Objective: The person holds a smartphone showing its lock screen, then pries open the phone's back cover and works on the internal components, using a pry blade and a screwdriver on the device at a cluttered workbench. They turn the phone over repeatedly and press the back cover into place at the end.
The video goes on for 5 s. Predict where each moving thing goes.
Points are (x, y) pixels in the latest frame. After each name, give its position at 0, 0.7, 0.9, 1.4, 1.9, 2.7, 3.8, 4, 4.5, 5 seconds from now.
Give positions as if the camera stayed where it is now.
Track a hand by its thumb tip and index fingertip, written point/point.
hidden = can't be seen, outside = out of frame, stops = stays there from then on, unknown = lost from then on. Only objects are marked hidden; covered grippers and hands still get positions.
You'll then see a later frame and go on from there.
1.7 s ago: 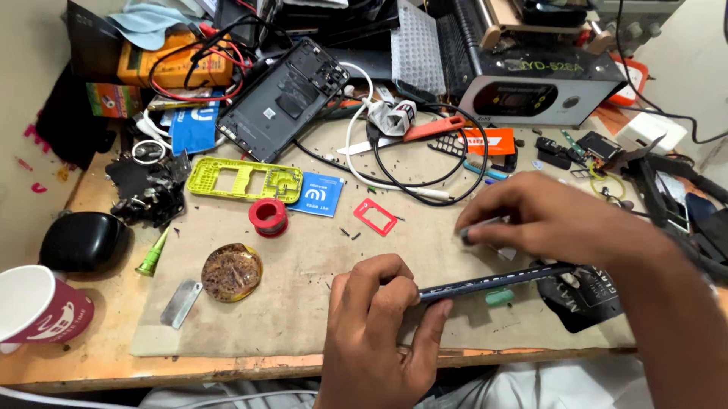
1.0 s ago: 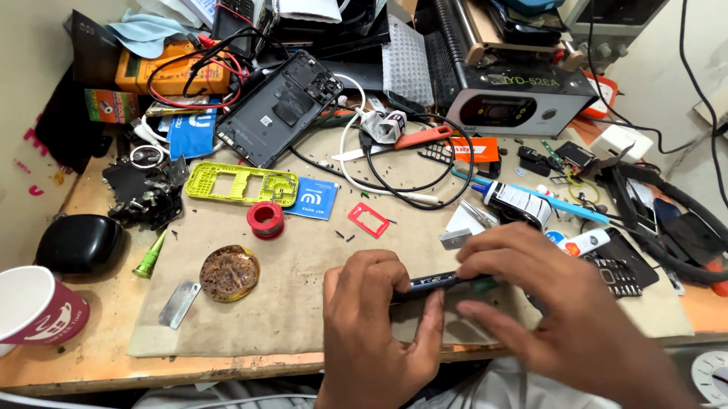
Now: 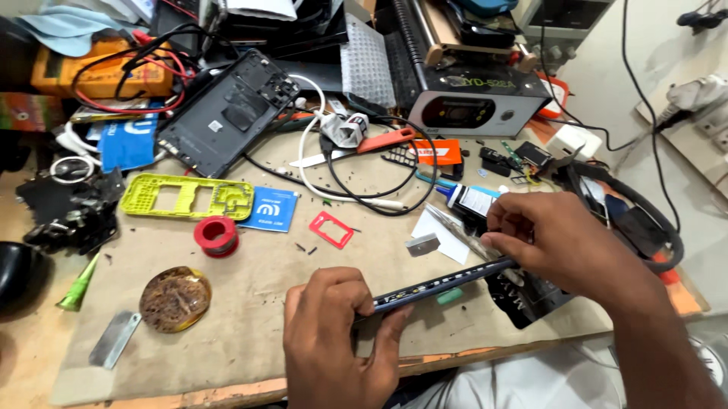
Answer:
long metal tweezers: (466, 236) (570, 244) (593, 229) (557, 272) (543, 259) (541, 261) (534, 261) stops
left hand: (402, 312)/(368, 303) (404, 310)/(376, 298) (405, 311)/(376, 296) stops
right hand: (491, 245)/(500, 236) (583, 237)/(558, 225) (617, 267)/(616, 233) (570, 272)/(557, 258) (525, 252)/(519, 241) (528, 256)/(522, 242) (517, 254)/(508, 244) (521, 255)/(511, 246) (516, 255)/(507, 246) (521, 258)/(514, 246)

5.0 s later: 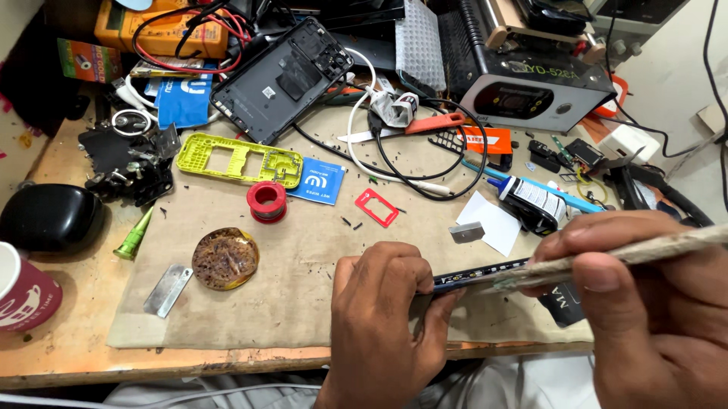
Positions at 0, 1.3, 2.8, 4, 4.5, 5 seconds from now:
dark blue smartphone without back cover: (483, 273) (470, 255) (470, 256) (496, 262) (492, 275) (485, 275)
long metal tweezers: (609, 259) (574, 325) (537, 330) (458, 123) hidden hidden
left hand: (451, 298)/(426, 280) (445, 271)/(404, 244) (445, 271)/(406, 244) (466, 293)/(437, 281) (465, 296)/(435, 296) (461, 295)/(432, 296)
right hand: (590, 253)/(580, 241) (545, 305)/(564, 286) (535, 352)/(570, 334) (435, 165)/(430, 155) (380, 226)/(371, 217) (378, 231)/(367, 228)

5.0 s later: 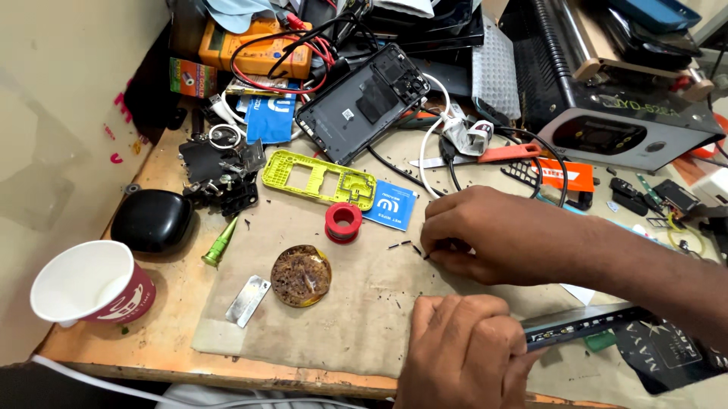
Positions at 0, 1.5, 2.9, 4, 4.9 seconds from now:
dark blue smartphone without back cover: (569, 326) (524, 289) (495, 309) (490, 330) (492, 325)
left hand: (538, 344)/(506, 340) (504, 308)/(469, 281) (498, 315)/(446, 282) (487, 352)/(437, 289) (497, 362)/(439, 289)
right hand: (444, 262)/(432, 257) (520, 300)/(537, 293) (502, 291)/(495, 272) (488, 316)/(475, 289) (490, 311)/(476, 286)

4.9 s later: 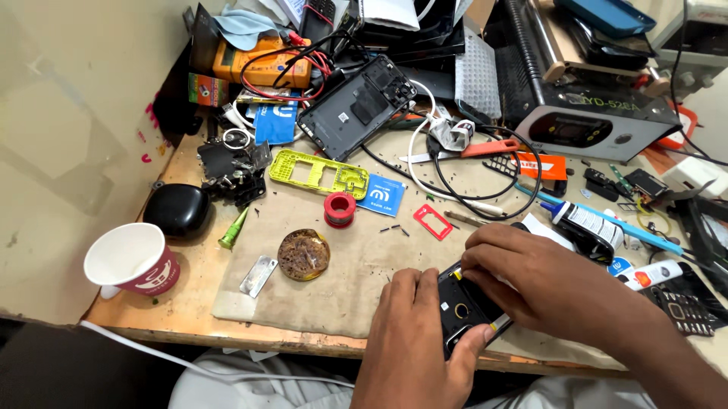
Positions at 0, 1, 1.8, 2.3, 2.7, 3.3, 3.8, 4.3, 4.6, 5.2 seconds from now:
dark blue smartphone without back cover: (478, 302) (481, 299) (488, 293) (489, 294) (489, 297) (490, 295) (517, 284) (525, 292) (507, 291) (526, 308)
left hand: (483, 334)/(430, 272) (478, 337)/(436, 273) (483, 335)/(438, 271) (483, 334)/(438, 274) (481, 335)/(436, 270) (478, 334)/(436, 272) (465, 309)/(475, 262) (483, 312)/(472, 284) (474, 306)/(445, 280) (477, 328)/(471, 305)
right hand: (477, 289)/(464, 268) (488, 297)/(480, 278) (432, 231)/(423, 225) (437, 226)/(436, 223) (442, 241)/(437, 236) (450, 228)/(438, 219) (535, 287)/(537, 253) (553, 308)/(563, 257) (551, 295)/(567, 262) (564, 242)/(552, 220)

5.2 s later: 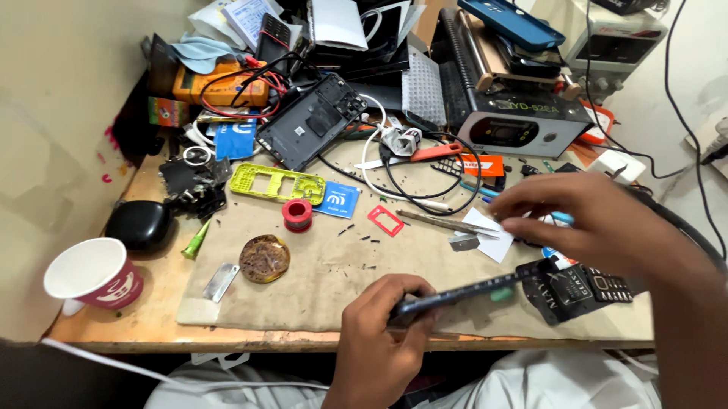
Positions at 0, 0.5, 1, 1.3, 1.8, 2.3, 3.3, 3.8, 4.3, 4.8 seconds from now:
dark blue smartphone without back cover: (472, 292) (488, 303) (476, 301) (481, 287) (514, 258) (541, 234) (580, 225) (557, 224) (425, 244) (411, 275)
small metal pry blade: (464, 242) (462, 245) (476, 288) (513, 264) (569, 243) (595, 208) (634, 202) (650, 194) (512, 230) hidden
left hand: (432, 315)/(424, 294) (428, 328)/(437, 299) (455, 319)/(455, 276) (474, 306)/(473, 267) (531, 279)/(516, 217) (560, 259)/(546, 182) (584, 253)/(577, 194) (569, 247)/(575, 176) (393, 253)/(355, 219) (371, 297)/(323, 290)
right hand: (503, 230)/(493, 212) (466, 250)/(468, 235) (510, 292)/(478, 281) (537, 273)/(499, 260) (593, 255)/(559, 243) (614, 214)/(585, 217) (646, 212)/(621, 206) (646, 208)/(620, 196) (494, 237)/(489, 223) (451, 283)/(466, 235)

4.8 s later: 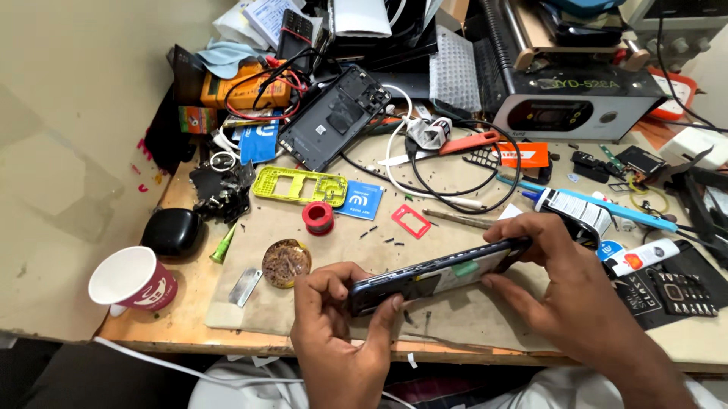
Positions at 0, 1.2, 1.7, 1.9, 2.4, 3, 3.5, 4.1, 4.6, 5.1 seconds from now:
dark blue smartphone without back cover: (441, 276) (454, 283) (460, 283) (461, 285) (424, 306) (471, 245) (470, 243) (432, 269) (444, 265) (449, 255)
left hand: (398, 300)/(347, 292) (407, 311)/(377, 291) (434, 300)/(386, 288) (432, 303)/(388, 291) (404, 322)/(343, 325) (438, 287)/(387, 290) (397, 273)/(361, 227) (415, 295)/(406, 265) (425, 308)/(386, 260) (419, 295)/(410, 266)
right hand: (488, 284)/(505, 232) (504, 294)/(533, 254) (499, 294)/(537, 258) (507, 297)/(543, 265) (539, 240)/(527, 223) (477, 314)/(485, 241) (506, 257)/(474, 221) (554, 238)/(580, 197) (490, 261)/(501, 225) (495, 246)/(510, 202)

